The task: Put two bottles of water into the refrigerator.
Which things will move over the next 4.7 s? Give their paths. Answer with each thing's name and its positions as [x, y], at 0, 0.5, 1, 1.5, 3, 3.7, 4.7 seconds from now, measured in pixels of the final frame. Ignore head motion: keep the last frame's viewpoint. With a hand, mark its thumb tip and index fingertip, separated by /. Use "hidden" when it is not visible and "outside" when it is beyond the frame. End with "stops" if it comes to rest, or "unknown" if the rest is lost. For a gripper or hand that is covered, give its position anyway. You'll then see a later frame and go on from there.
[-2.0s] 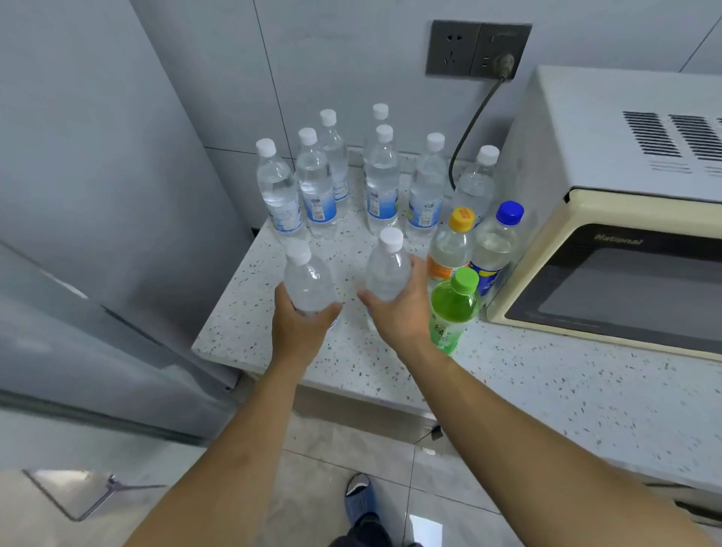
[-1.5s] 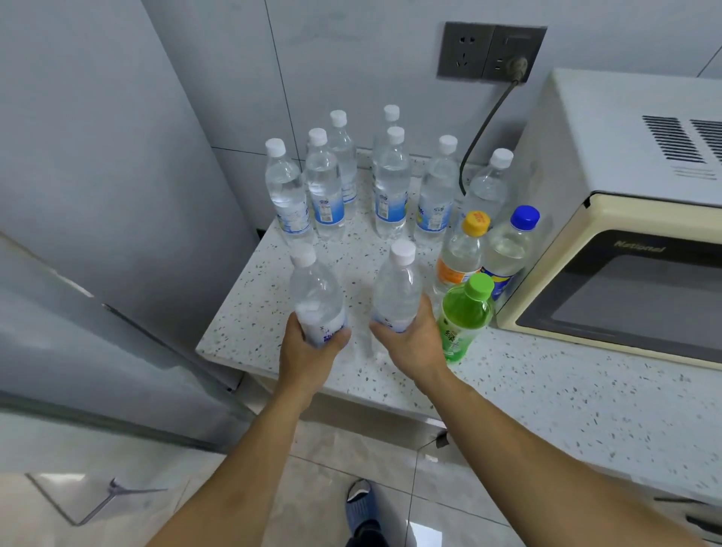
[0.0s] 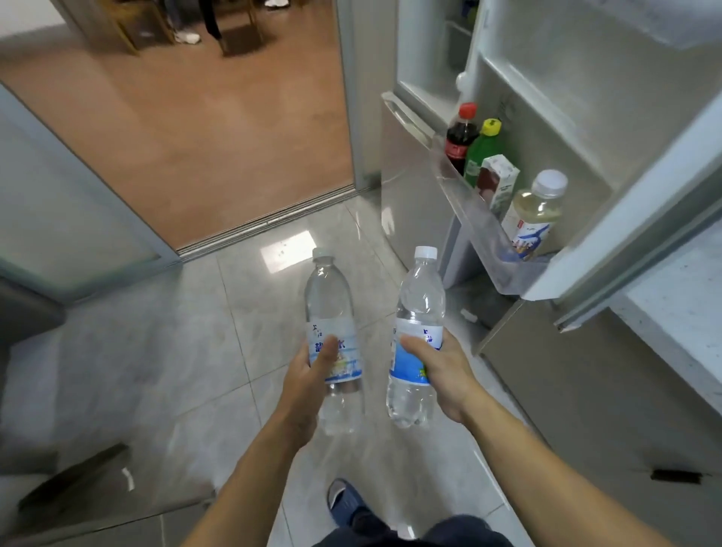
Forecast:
clear water bottle with white cap: [333, 344] [265, 254] [267, 143] [298, 67] outside outside outside
clear water bottle with white cap: [416, 339] [325, 255] [322, 149] [343, 89] outside outside outside
left hand: [338, 341]/[342, 341] [271, 250]/[283, 257] [274, 145]/[281, 152] [307, 72]/[314, 83] outside outside outside
right hand: [399, 341]/[396, 329] [317, 259]/[321, 255] [315, 157]/[321, 161] [344, 100]/[354, 102] outside outside outside

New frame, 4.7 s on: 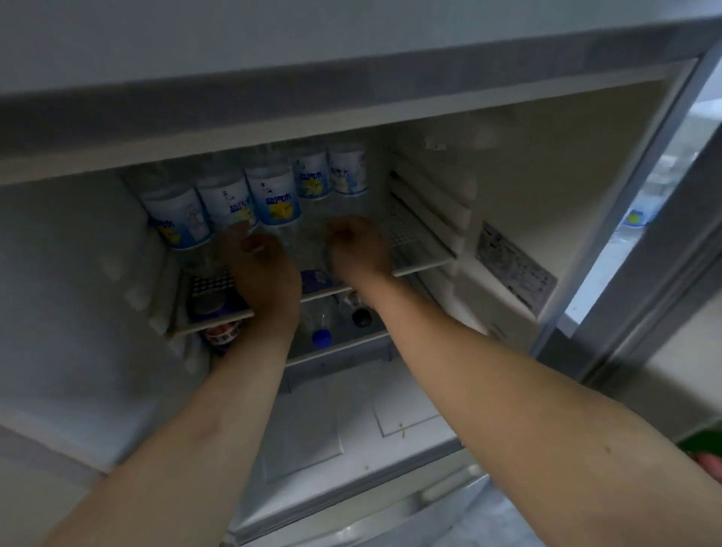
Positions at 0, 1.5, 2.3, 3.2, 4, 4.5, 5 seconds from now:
left hand: [263, 240]/[246, 228] outside outside outside outside outside [652, 193]/[630, 196]
right hand: [333, 233]/[326, 225] outside outside outside outside outside [632, 181]/[611, 167]

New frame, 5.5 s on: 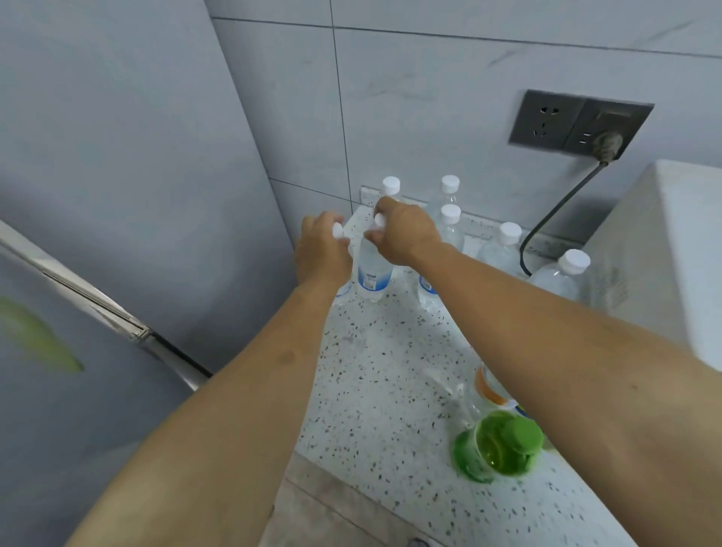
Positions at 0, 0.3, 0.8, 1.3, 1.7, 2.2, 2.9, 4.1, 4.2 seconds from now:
clear water bottle with white cap: [341, 262] [334, 293] [340, 348] [343, 351] [336, 396] outside outside outside outside
clear water bottle with white cap: [375, 262] [386, 284] [407, 375] [424, 375] [423, 410] [336, 540] outside outside outside
left hand: [341, 235]/[337, 218] [332, 273]/[323, 241] [344, 339]/[330, 308] [361, 391]/[329, 358] [342, 464]/[320, 418] outside outside outside outside
right hand: [367, 228]/[378, 215] [382, 260]/[394, 254] [384, 338]/[400, 332] [381, 400]/[429, 380] [377, 449]/[406, 425] outside outside outside outside

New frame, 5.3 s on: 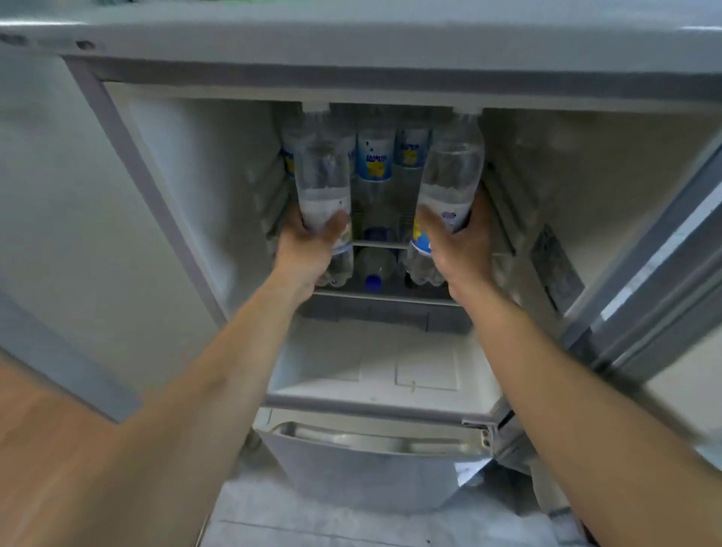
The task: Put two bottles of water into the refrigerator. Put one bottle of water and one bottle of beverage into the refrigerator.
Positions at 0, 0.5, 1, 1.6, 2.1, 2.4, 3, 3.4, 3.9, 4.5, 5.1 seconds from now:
clear water bottle with white cap: [325, 201] [301, 166] [302, 169] [302, 168] [303, 169] [303, 167] [303, 171] hidden hidden hidden hidden
clear water bottle with white cap: [446, 201] [415, 168] [361, 169] [368, 171] [406, 163] [408, 161] [404, 164] hidden hidden hidden hidden
left hand: [344, 209]/[324, 202] [320, 168]/[292, 154] [315, 196]/[284, 163] [315, 201]/[286, 174] [326, 207]/[288, 177] [324, 213]/[294, 180] [366, 285]/[358, 262] [449, 469]/[458, 453] outside outside outside
right hand: [420, 209]/[446, 187] [402, 169]/[429, 154] [345, 196]/[379, 172] [357, 198]/[384, 184] [392, 179]/[418, 167] [397, 188]/[423, 171] [439, 319]/[443, 313] outside outside outside outside

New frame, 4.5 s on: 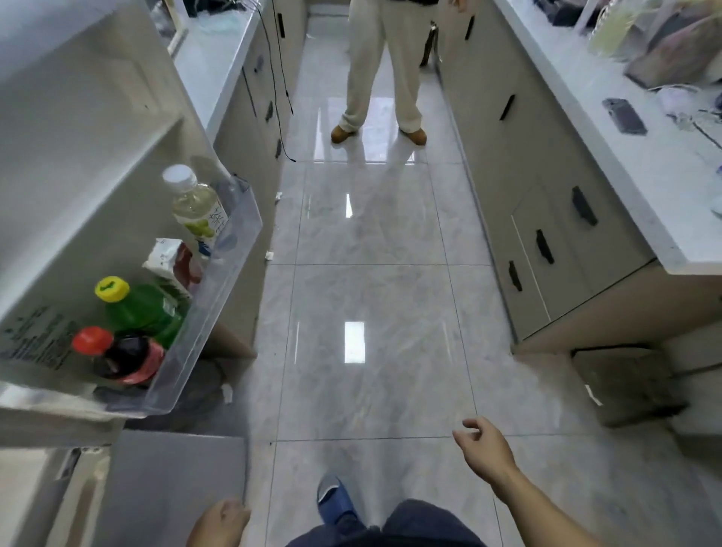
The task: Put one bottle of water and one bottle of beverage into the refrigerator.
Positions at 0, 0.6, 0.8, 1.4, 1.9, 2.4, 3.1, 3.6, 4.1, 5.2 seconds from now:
clear water bottle with white cap: hidden hidden hidden hidden outside outside outside outside outside [122, 114]
green tea bottle: hidden [134, 88] [134, 88] [134, 88] [134, 88] [134, 88] [134, 88] [135, 88] [137, 90] [148, 101]
left hand: [252, 512]/[246, 523] [312, 362]/[309, 360] [318, 353]/[314, 355] [323, 329]/[317, 334] [293, 250]/[291, 253] [303, 240]/[302, 243] [222, 161]/[218, 160] [110, 119]/[94, 122] [33, 127]/outside [138, 113]/[118, 128]
right hand: [455, 432]/[462, 426] [500, 426]/[508, 427] [505, 371]/[510, 373] [451, 248]/[453, 250] [407, 195]/[411, 195] [363, 163]/[365, 158] [191, 92]/[186, 91] [135, 81]/[125, 77] [140, 96]/[123, 77] [154, 106]/[145, 96]

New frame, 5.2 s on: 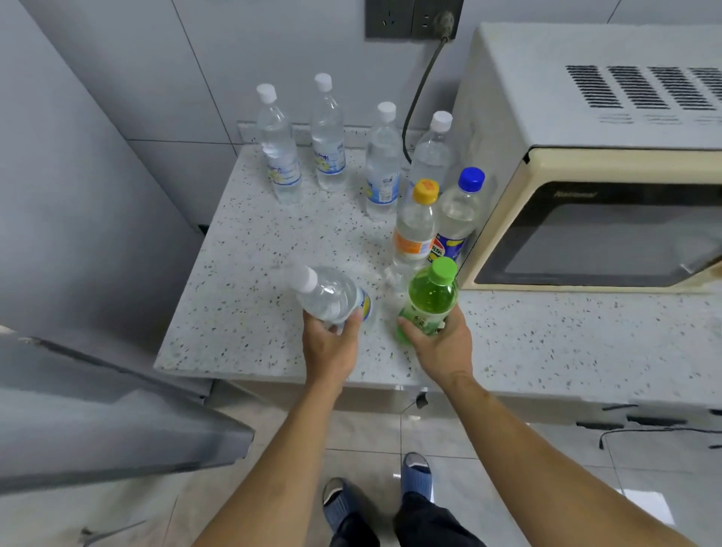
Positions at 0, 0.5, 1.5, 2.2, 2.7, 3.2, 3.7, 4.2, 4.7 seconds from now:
clear water bottle with white cap: [335, 298] [332, 384] outside outside outside outside outside outside outside
green tea bottle: [428, 302] [431, 342] outside outside outside outside outside outside outside
left hand: [360, 310]/[333, 292] [342, 388]/[337, 365] outside outside outside outside outside outside outside
right hand: [398, 320]/[424, 301] [402, 363]/[422, 336] outside outside outside outside outside outside outside

